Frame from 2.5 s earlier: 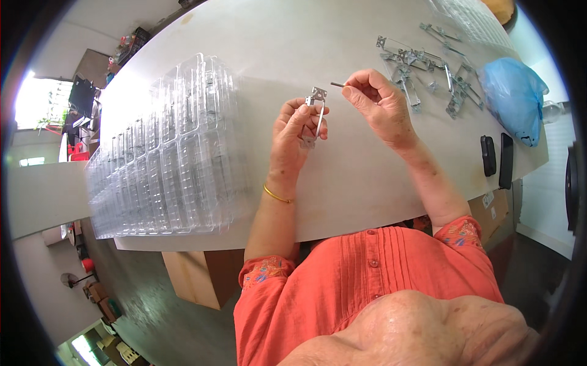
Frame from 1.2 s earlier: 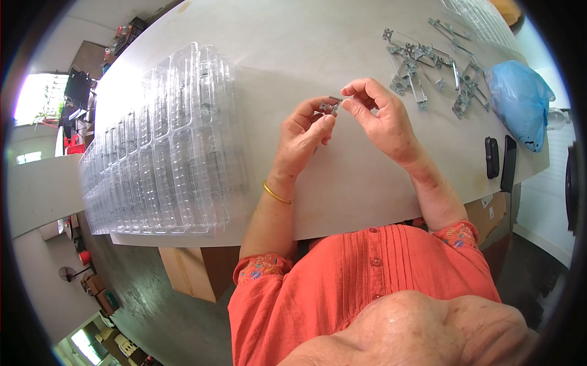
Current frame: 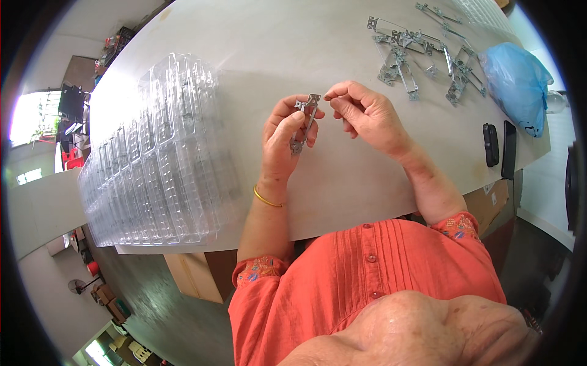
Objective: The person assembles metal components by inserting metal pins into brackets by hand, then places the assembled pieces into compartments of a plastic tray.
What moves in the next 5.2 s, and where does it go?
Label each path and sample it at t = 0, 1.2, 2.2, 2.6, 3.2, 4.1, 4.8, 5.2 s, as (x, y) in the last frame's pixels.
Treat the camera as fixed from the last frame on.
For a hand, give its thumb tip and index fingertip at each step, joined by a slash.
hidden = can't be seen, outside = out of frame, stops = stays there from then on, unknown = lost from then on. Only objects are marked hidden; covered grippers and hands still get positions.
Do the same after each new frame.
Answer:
silver metal bracket: (305, 123) (331, 120) (308, 118) (317, 110) (304, 110) (308, 101) (314, 112) (314, 111)
thin dark metal pin: (327, 99) (334, 108) (324, 102) (326, 104) (333, 94) (331, 90) (336, 86) (333, 90)
left hand: (298, 114)/(308, 100) (332, 128)/(325, 104) (303, 109)/(304, 96) (321, 119)/(313, 101) (307, 111)/(295, 87) (311, 113)/(289, 86) (295, 107)/(314, 109) (303, 113)/(314, 112)
right hand: (335, 101)/(330, 102) (341, 101)/(334, 109) (339, 104)/(329, 103) (335, 104)/(334, 113) (340, 97)/(341, 108) (336, 93)/(332, 102) (344, 90)/(344, 94) (342, 95)/(344, 96)

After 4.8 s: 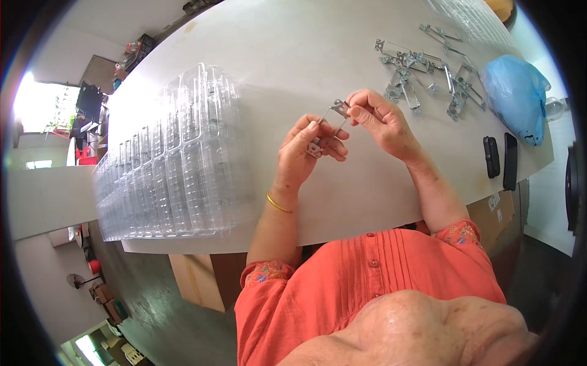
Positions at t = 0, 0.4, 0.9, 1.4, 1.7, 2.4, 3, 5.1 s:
silver metal bracket: (327, 127) (327, 127) (330, 126) (341, 130) (344, 131) (321, 124) (328, 118) (343, 120)
left hand: (310, 122)/(327, 125) (317, 128)/(327, 127) (327, 134)/(334, 131) (341, 135)/(344, 137) (347, 136)/(345, 136) (310, 119)/(322, 124) (321, 124)/(330, 128) (339, 129)/(340, 131)

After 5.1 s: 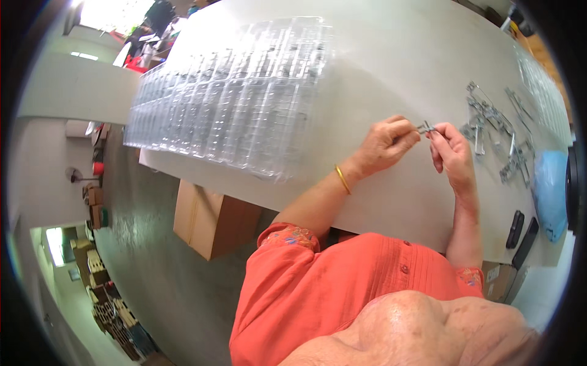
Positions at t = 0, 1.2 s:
thin dark metal pin: (428, 127) (444, 115)
left hand: (414, 136)/(414, 138) (407, 126)/(406, 116)
right hand: (432, 131)/(427, 136) (446, 122)/(438, 119)

